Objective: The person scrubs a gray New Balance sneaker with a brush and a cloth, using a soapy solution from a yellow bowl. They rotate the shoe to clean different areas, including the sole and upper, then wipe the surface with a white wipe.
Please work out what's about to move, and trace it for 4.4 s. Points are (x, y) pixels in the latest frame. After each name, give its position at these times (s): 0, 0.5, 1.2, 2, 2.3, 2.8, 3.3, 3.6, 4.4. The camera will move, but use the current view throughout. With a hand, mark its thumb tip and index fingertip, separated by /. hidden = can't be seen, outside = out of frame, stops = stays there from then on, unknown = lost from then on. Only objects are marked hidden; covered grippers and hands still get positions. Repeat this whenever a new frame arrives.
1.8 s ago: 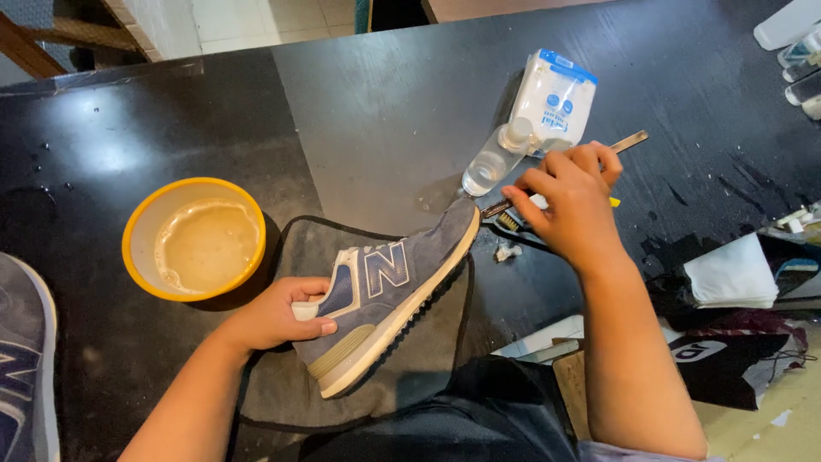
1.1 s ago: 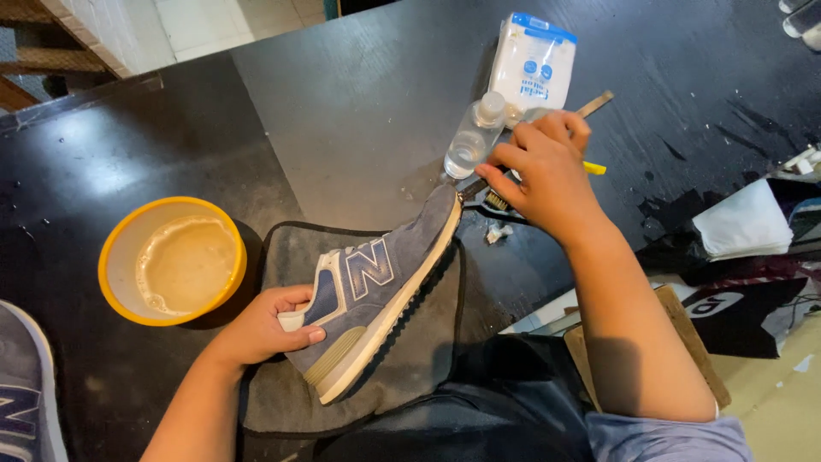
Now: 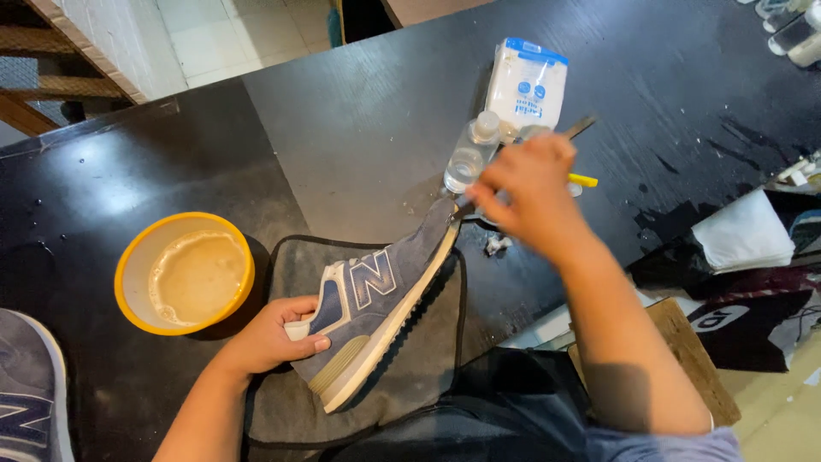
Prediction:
black toothbrush: (521, 167) (491, 198) (501, 190) (517, 179) (482, 204) (520, 165) (507, 190) (534, 157) (521, 172)
right hand: (470, 194)/(493, 200) (443, 226)/(469, 231) (459, 206)/(478, 214) (471, 194)/(491, 202) (434, 233)/(456, 237) (470, 188)/(492, 192) (459, 209)/(479, 213) (484, 174)/(507, 181) (465, 196)/(494, 204)

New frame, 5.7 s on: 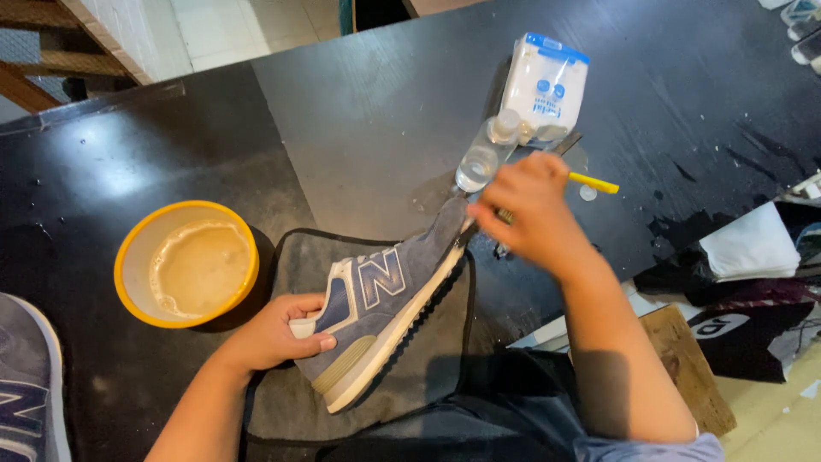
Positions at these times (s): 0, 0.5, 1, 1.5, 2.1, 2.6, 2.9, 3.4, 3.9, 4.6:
black toothbrush: (518, 189) (552, 156) (499, 218) (490, 230) (512, 219) (486, 240) (502, 233) (523, 203) (557, 179) (501, 222)
right hand: (471, 209)/(493, 218) (502, 167)/(521, 176) (445, 244)/(467, 253) (441, 253)/(468, 255) (444, 238)/(477, 254) (446, 254)/(471, 262) (445, 251)/(470, 263) (463, 226)/(488, 239) (488, 196)/(514, 209) (449, 238)/(470, 247)

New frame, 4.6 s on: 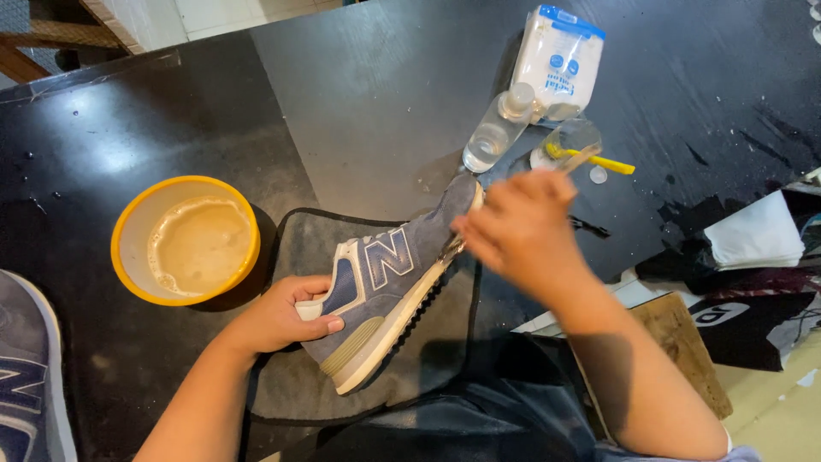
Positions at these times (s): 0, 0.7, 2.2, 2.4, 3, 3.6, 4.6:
black toothbrush: (517, 204) (510, 203) (498, 233) (556, 191) (461, 273) (431, 356) (475, 288)
left hand: (343, 321)/(360, 289) (343, 322)/(360, 288) (343, 321)/(362, 287) (344, 323)/(361, 293) (344, 321)/(359, 293) (346, 317)/(347, 308) (353, 307)/(355, 288)
right hand: (461, 220)/(483, 230) (457, 222)/(486, 237) (440, 251)/(465, 266) (489, 193)/(515, 220) (409, 297)/(434, 302) (398, 357)/(406, 338) (420, 307)/(433, 308)

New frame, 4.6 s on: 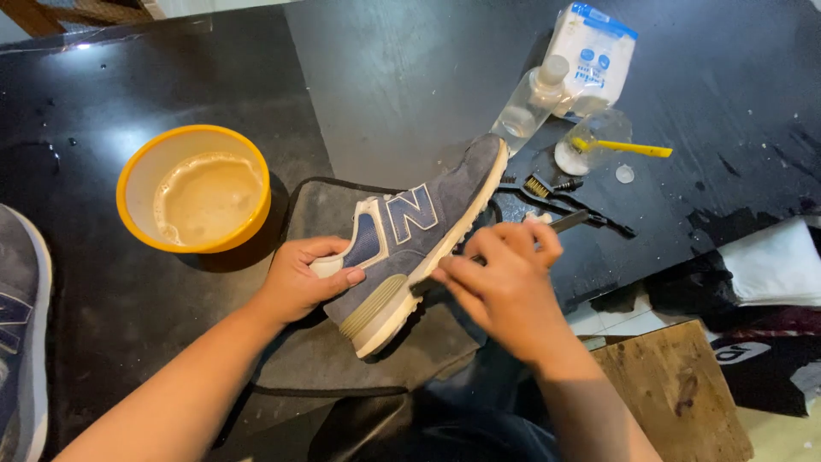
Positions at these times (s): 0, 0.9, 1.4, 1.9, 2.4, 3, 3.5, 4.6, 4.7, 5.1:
black toothbrush: (498, 253) (441, 305) (473, 269) (499, 252) (435, 311) (505, 250) (433, 316) (434, 305) (433, 302) (441, 303)
right hand: (436, 270)/(450, 273) (376, 339)/(390, 333) (416, 300)/(437, 288) (435, 271)/(445, 263) (372, 333)/(391, 342) (440, 271)/(453, 273) (382, 336)/(379, 341) (387, 324)/(400, 308) (390, 320)/(398, 308) (400, 323)/(424, 309)

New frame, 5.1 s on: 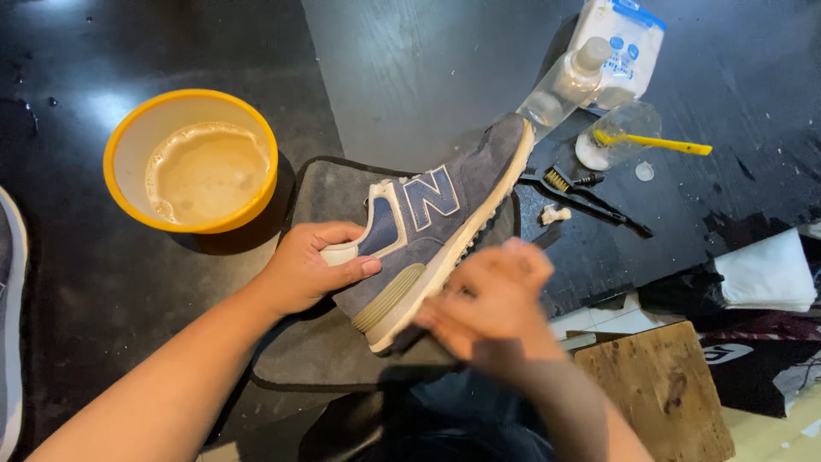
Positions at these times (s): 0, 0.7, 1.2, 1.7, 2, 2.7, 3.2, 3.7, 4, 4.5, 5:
gray and navy New Balance sneaker: (428, 228) (428, 228) (428, 227) (427, 229) (429, 228) (408, 202) (402, 207) (403, 198) stops
black toothbrush: (462, 300) (455, 307) (515, 260) (514, 254) (529, 247) (282, 171) (242, 174) stops
gray cloth with black trim and yellow underside: (387, 276) (387, 276) (387, 276) (387, 276) (387, 276) (387, 276) (387, 276) (424, 308) (375, 323) (388, 330) (365, 327)
left hand: (376, 267)/(381, 248) (375, 264)/(381, 243) (379, 265)/(382, 245) (376, 264)/(381, 247) (377, 263)/(381, 247) (346, 221)/(357, 208) (355, 224)/(350, 211) (366, 237)/(352, 219) (370, 240)/(357, 223) (371, 247)/(363, 227) (361, 238)/(359, 220)
right hand: (419, 321)/(442, 306) (387, 324)/(409, 328) (456, 276)/(471, 276) (468, 253)/(476, 257) (468, 252)/(474, 258) (265, 196)/(249, 176) (508, 268)/(522, 264) (516, 254)/(519, 264) (408, 307)/(393, 292) (441, 260)/(418, 251) (414, 316)/(386, 319)

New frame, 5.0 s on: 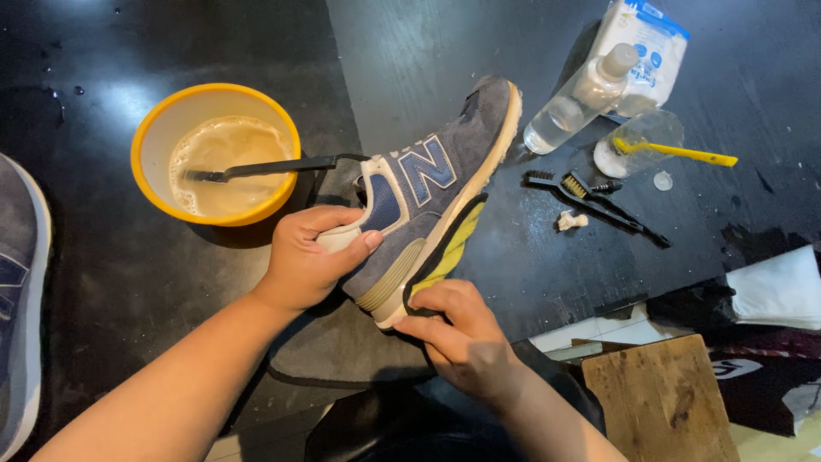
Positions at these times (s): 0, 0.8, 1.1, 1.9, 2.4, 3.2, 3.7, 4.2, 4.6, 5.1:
gray and navy New Balance sneaker: (426, 200) (425, 203) (425, 210) (436, 239) (436, 246) (443, 258) (441, 260) (440, 270) stops
gray cloth with black trim and yellow underside: (378, 327) (390, 309) (415, 328) (426, 330) (420, 345) (445, 339) (444, 334) (470, 324) (459, 326) (471, 324)
left hand: (378, 237)/(376, 220) (376, 239)/(378, 225) (373, 243)/(376, 230) (376, 267)/(378, 247) (375, 265)/(373, 248) (378, 285)/(382, 272) (374, 279)/(376, 268) (372, 291)/(381, 278) stops
right hand: (429, 318)/(400, 320) (413, 351)/(397, 329) (509, 316)/(491, 301) (478, 289)/(454, 270) (489, 335)/(484, 326) (497, 313)/(469, 291) (476, 336)/(442, 323) (594, 272)/(579, 237) (545, 278)/(534, 266) (571, 310)/(585, 287)

